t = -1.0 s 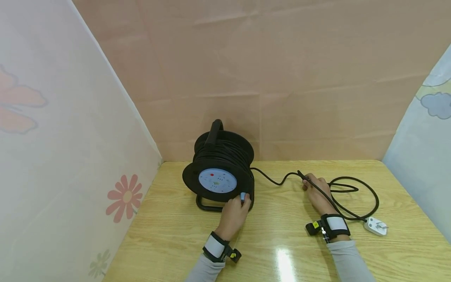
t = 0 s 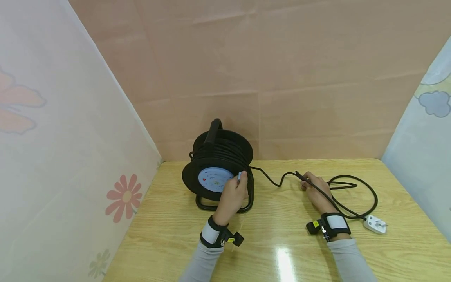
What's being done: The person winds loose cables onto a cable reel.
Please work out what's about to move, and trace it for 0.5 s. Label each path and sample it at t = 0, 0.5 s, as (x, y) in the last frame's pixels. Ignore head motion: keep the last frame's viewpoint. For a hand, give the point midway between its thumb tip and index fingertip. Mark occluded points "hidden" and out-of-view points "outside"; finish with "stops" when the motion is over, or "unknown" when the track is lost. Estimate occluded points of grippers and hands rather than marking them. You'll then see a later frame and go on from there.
left hand: (248, 184) (236, 177)

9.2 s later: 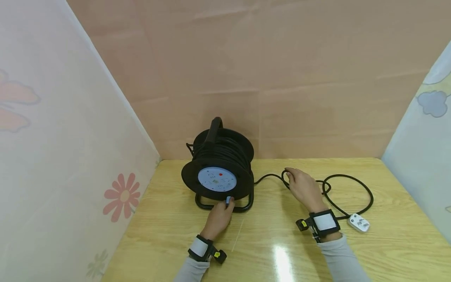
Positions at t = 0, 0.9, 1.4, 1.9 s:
right hand: (291, 173) (287, 197) (287, 201) unknown

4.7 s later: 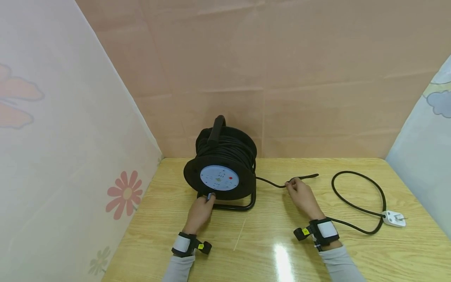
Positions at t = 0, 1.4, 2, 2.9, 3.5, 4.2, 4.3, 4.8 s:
left hand: (214, 203) (213, 202) (212, 202) (207, 201) (206, 200) stops
right hand: (292, 186) (296, 190) (300, 190) (301, 187) (298, 189) (304, 184) (305, 184) (315, 183)

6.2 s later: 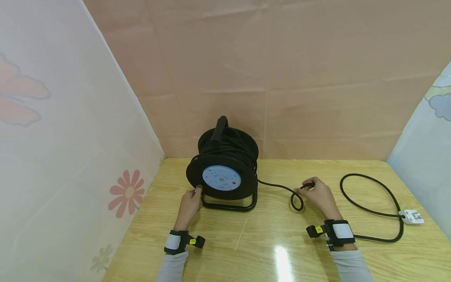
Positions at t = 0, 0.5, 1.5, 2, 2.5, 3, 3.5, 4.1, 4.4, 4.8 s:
left hand: (202, 196) (202, 196) (202, 196) (202, 196) (203, 196) (202, 195) (195, 189) (193, 182) stops
right hand: (305, 188) (304, 194) (303, 193) (299, 201) (302, 198) (299, 201) (293, 194) (286, 192) (281, 195) (281, 197)

